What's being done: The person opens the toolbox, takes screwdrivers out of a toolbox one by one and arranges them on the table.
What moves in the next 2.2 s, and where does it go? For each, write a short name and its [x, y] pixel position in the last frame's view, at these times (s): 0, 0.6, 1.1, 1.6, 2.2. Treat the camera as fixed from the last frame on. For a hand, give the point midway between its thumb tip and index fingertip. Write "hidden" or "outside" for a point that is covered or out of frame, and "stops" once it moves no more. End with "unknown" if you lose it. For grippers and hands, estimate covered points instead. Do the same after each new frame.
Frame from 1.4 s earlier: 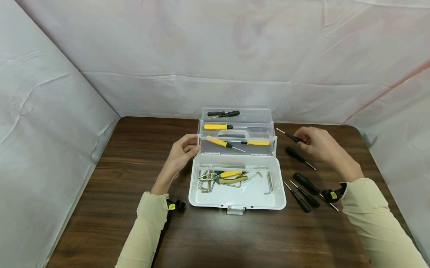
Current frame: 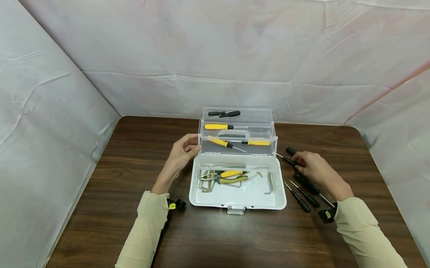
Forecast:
right hand: [294, 165] [295, 164] [294, 160] [291, 152] [285, 136]

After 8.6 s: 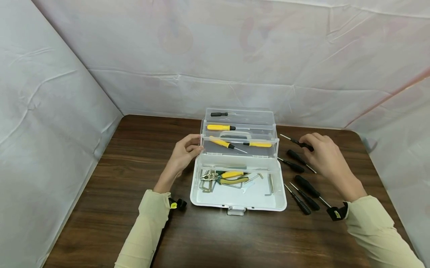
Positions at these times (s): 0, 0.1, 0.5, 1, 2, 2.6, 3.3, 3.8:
small black screwdriver: [299, 144] [301, 145] [305, 156] [309, 166] [307, 170] [305, 170] [305, 170] hidden
right hand: [303, 146] [305, 149] [310, 160] [313, 169] [312, 174] [309, 167] [299, 148] [283, 135]

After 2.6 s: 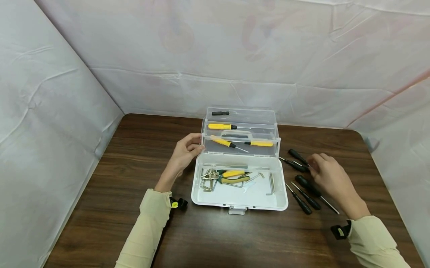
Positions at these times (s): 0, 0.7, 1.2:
right hand: [310, 166] [300, 148] [284, 135]

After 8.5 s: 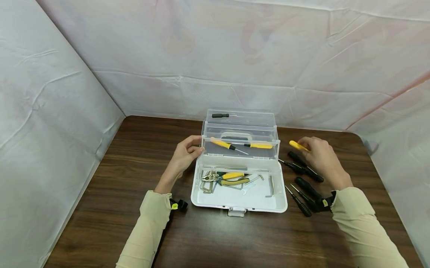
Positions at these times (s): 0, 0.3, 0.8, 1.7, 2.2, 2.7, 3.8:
yellow-handled screwdriver: [302, 148] [304, 151] [306, 155] stops
right hand: [300, 148] [302, 150] [306, 155] [307, 157] [305, 155] [302, 147] [289, 135]

